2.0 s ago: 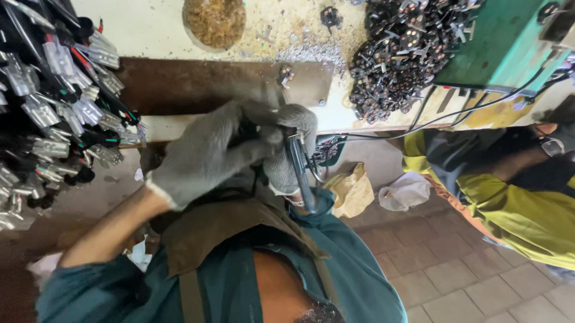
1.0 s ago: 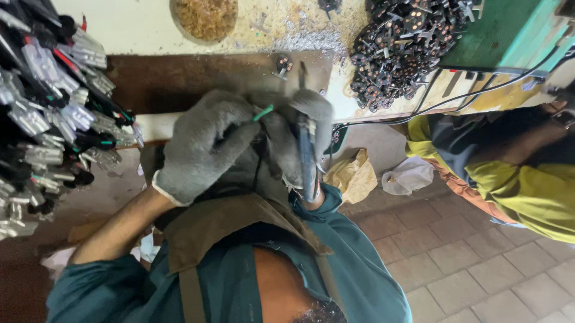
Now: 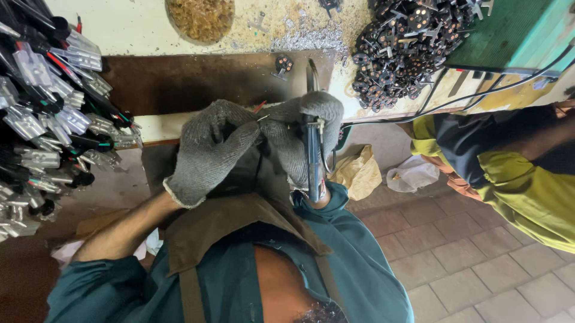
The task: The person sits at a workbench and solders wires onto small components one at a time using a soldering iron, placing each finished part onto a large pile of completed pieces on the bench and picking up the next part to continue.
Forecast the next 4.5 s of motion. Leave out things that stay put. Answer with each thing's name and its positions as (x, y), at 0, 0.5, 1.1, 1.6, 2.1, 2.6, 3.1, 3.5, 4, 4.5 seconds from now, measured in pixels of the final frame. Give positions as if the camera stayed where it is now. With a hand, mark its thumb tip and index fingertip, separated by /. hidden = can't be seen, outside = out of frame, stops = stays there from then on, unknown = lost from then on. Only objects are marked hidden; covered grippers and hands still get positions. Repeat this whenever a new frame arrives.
soldering iron with blue handle: (313, 135) (329, 124) (308, 115) (309, 142) (293, 138) (294, 140) (294, 137) (287, 141) (290, 131) (325, 122)
black cable with red and green wires: (255, 117) (195, 63) (213, 85) (241, 78) (247, 79) stops
small round black switch component: (283, 65) (283, 65) (280, 67) (254, 72) stops
left hand: (252, 131)/(249, 127) (198, 78)/(198, 77) (216, 78)/(207, 74) (244, 87)/(240, 83) (249, 87)/(242, 84) (255, 96)/(248, 81) (255, 95)/(244, 84) (253, 95)/(247, 79) (253, 98)/(248, 80) (250, 88)/(245, 87)
right hand: (262, 124)/(290, 104) (295, 91)/(325, 90) (286, 79)/(302, 77) (293, 112)/(293, 106) (270, 129)/(277, 115) (276, 126)/(280, 115) (273, 134)/(282, 114) (269, 133)/(269, 113) (266, 110)/(282, 108) (310, 108)/(311, 93)

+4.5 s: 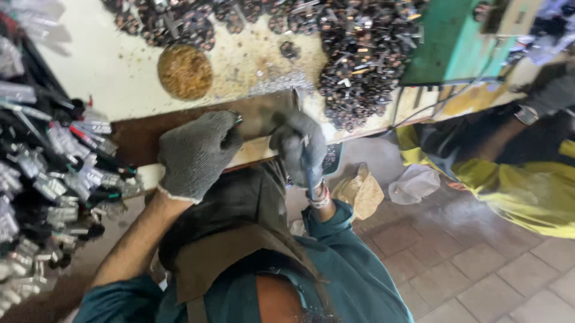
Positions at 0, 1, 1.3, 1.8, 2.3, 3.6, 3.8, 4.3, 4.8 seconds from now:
soldering iron with blue handle: (305, 148) (299, 154) (298, 158) (288, 155) (285, 163) (283, 145) (287, 147) (298, 147) (279, 157)
black cable with red and green wires: (234, 126) (233, 127) (236, 127) (243, 137) (235, 147) (232, 139) (230, 140) (161, 74) (222, 141)
small round black switch component: (237, 118) (235, 118) (238, 119) (247, 130) hidden (233, 120) (228, 125) stops
left hand: (235, 130)/(231, 130) (237, 132)/(233, 125) (238, 129)/(233, 127) (236, 140)/(234, 138) (229, 154)/(229, 126) (235, 147)/(229, 142) (232, 140)/(225, 135) (153, 92)/(152, 87) (225, 148)/(220, 142)
right hand: (291, 138)/(289, 125) (289, 138)/(297, 126) (281, 137)/(280, 139) (248, 166)/(270, 129) (247, 153)/(253, 146) (249, 142)/(253, 131) (251, 144)/(256, 138) (265, 131)/(280, 128) (248, 142)/(267, 133)

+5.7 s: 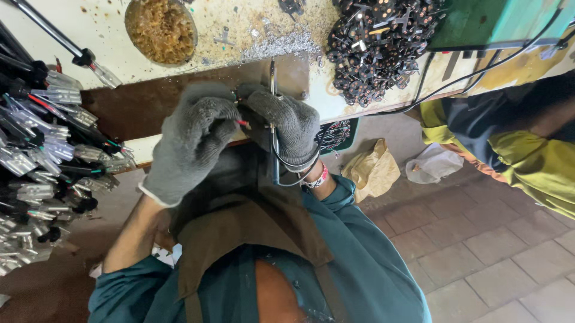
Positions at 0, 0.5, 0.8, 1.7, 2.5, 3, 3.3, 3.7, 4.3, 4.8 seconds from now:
soldering iron with blue handle: (274, 130) (274, 128) (301, 146) (278, 153) (271, 150) (270, 150) (315, 121) (320, 123) (315, 122) (310, 126)
black cable with red and green wires: (235, 121) (233, 97) (232, 97) (233, 99) (230, 101) (232, 101) (232, 101) (230, 97) (232, 98) (214, 97)
small round black switch component: (241, 95) (240, 93) (237, 94) (237, 93) (234, 95) (235, 96) (235, 96) (234, 96) (236, 95) (218, 93)
left hand: (235, 122)/(232, 111) (232, 107)/(228, 98) (230, 107)/(227, 102) (233, 108)/(228, 103) (239, 112)/(226, 109) (237, 109)/(225, 110) (231, 110)/(226, 106) (229, 108)/(226, 105) (231, 104)/(224, 106) (215, 106)/(211, 104)
right hand: (244, 120)/(250, 99) (238, 111)/(243, 95) (267, 131)/(270, 114) (259, 141)/(260, 131) (258, 145)/(255, 142) (256, 146)/(252, 136) (291, 106)/(302, 92) (282, 80)/(295, 56) (287, 98)/(306, 90) (269, 111)/(308, 92)

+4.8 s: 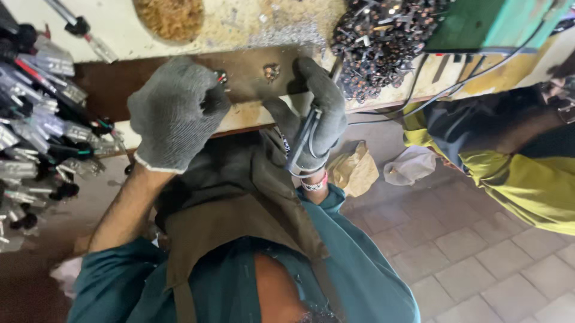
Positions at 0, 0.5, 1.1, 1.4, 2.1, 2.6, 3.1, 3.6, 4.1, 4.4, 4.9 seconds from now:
soldering iron with blue handle: (314, 117) (260, 126) (327, 141) (309, 121) (321, 101) (316, 99) (311, 104) (349, 115) (325, 145) (298, 110) (295, 117)
black cable with red and green wires: (216, 83) (217, 80) (249, 91) (247, 91) hidden hidden hidden hidden hidden hidden hidden
small round black switch component: (220, 78) (221, 76) (252, 86) (251, 88) hidden hidden hidden hidden hidden hidden hidden
small round black switch component: (270, 72) (272, 65) (270, 58) stops
black cable with red and green wires: hidden hidden hidden hidden hidden hidden hidden (265, 133) (225, 99) stops
left hand: (216, 91)/(212, 89) (218, 86)/(211, 89) (247, 101)/(239, 95) (248, 105)/(242, 91) (217, 71)/(228, 22) (81, 21)/(64, 2) (12, 68)/outside (217, 165)/(226, 141) (220, 113)/(215, 111) stops
right hand: (272, 99)/(315, 82) (264, 92)/(260, 84) (291, 114)/(293, 105) (283, 99)/(289, 91) (296, 78)/(321, 69) (290, 79)/(309, 71) (285, 80)/(304, 69) (319, 87)/(315, 83) (268, 105)/(267, 98) (257, 101)/(263, 92) (244, 108)/(284, 87)

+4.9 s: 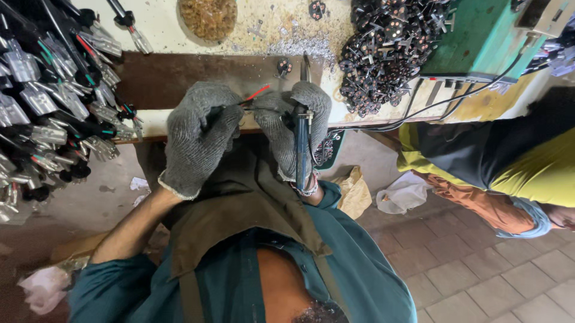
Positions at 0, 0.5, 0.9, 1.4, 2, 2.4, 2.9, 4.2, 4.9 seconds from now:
soldering iron with blue handle: (303, 121) (313, 118) (305, 121) (288, 134) (303, 126) (308, 114) (303, 107) (290, 143) (290, 141)
small round black switch component: (284, 66) (284, 66) (284, 66) (284, 66) (284, 66) (284, 66) (282, 67) (258, 76) (258, 76)
black cable with red and green wires: (243, 102) (244, 106) (231, 97) (237, 114) (249, 115) (252, 109) (177, 37) (246, 80) (251, 77)
left hand: (236, 110)/(232, 107) (236, 113)/(232, 106) (233, 110)/(225, 91) (236, 125)/(232, 113) (245, 128)/(240, 117) (246, 121)/(243, 112) (184, 51)/(180, 41) (247, 98)/(245, 84) (255, 97)/(252, 79)
right hand: (256, 110)/(296, 91) (266, 110)/(295, 89) (260, 111)/(280, 92) (243, 122)/(269, 99) (256, 121)/(270, 108) (259, 111)/(276, 99) (273, 83)/(301, 73) (271, 131)/(276, 119) (273, 123)/(277, 117)

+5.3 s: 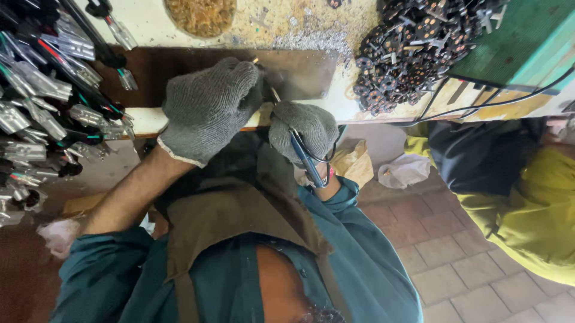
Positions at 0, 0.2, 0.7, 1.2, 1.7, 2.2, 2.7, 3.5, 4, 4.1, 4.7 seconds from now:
soldering iron with blue handle: (296, 138) (295, 137) (291, 137) (292, 136) (314, 129) (331, 146) (319, 110) (303, 119) (308, 109) (309, 105) (316, 107)
small round black switch component: (261, 74) (261, 74) (261, 74) (261, 74) (260, 73) (254, 81) (254, 76) (243, 64) (252, 71) (248, 65) (260, 78)
black cable with red and green wires: (252, 68) (252, 67) (251, 69) (252, 69) (253, 70) (248, 81) (247, 74) (243, 90) (250, 96) (250, 93) (260, 94)
left hand: (257, 94)/(252, 81) (256, 90)/(252, 78) (260, 89)/(253, 80) (258, 92)/(249, 82) (256, 92)/(251, 80) (252, 91)/(245, 87) (250, 91)/(242, 80) (245, 100)/(240, 91) (247, 103)/(242, 93) (247, 100)/(242, 91) (256, 103)/(254, 91)
right hand: (276, 118)/(281, 111) (275, 119)/(280, 110) (273, 123)/(281, 112) (273, 120)/(278, 110) (300, 124)/(311, 107) (287, 111)/(296, 105) (283, 75)/(299, 73) (259, 104)/(275, 93) (268, 96)/(266, 92) (271, 96)/(266, 93) (272, 98)/(309, 82)

